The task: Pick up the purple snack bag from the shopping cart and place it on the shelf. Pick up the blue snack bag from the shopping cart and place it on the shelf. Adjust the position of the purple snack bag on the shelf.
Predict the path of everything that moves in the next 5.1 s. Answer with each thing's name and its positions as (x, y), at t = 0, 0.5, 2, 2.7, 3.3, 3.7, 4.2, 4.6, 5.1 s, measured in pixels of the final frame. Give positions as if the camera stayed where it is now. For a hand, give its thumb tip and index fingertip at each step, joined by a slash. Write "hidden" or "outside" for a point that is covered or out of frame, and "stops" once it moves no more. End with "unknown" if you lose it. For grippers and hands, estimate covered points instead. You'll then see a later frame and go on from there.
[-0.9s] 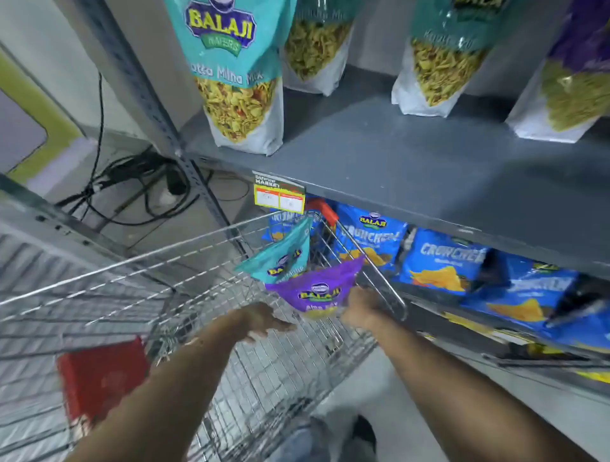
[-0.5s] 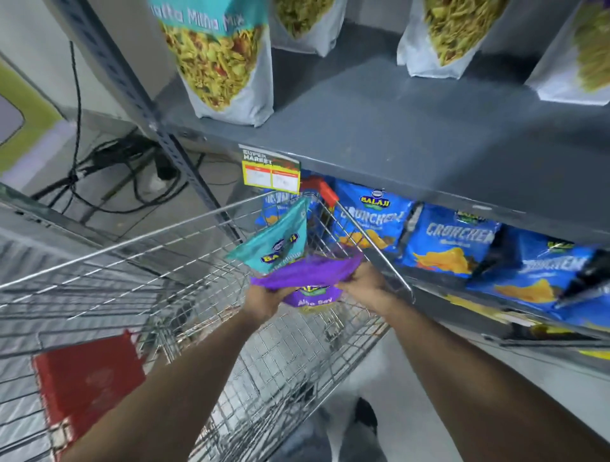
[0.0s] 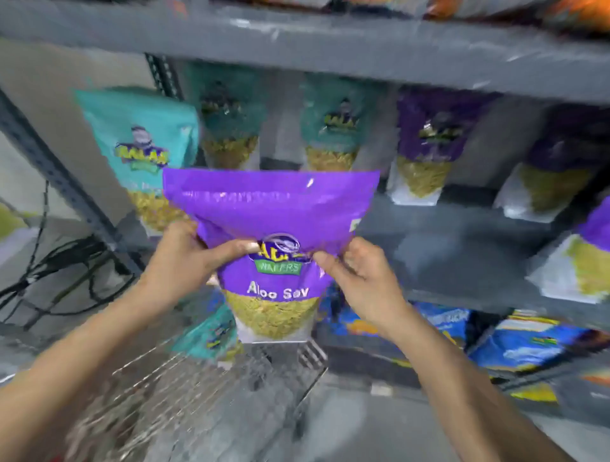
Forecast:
purple Balaji Aloo Sev snack bag: (274, 250) (478, 182) hidden (475, 184) stops
teal-blue Balaji Khatta Mitha Mix snack bag: (212, 335) hidden (201, 326) (302, 171) (316, 163) (299, 179) (292, 183) stops
left hand: (264, 247)/(258, 235) (480, 160)/(431, 176) (174, 315)/(178, 334) (275, 136)/(270, 165) (297, 188)/(276, 169) (277, 224)/(272, 205) (275, 227)/(261, 205) (356, 254)/(352, 231) (446, 245)/(422, 224)
right hand: (318, 261)/(314, 247) (511, 184)/(511, 178) (223, 314)/(223, 313) (328, 165)/(325, 167) (321, 206)/(333, 188) (289, 238)/(312, 210) (287, 243)/(313, 210) (383, 258)/(393, 244) (452, 250)/(469, 232)

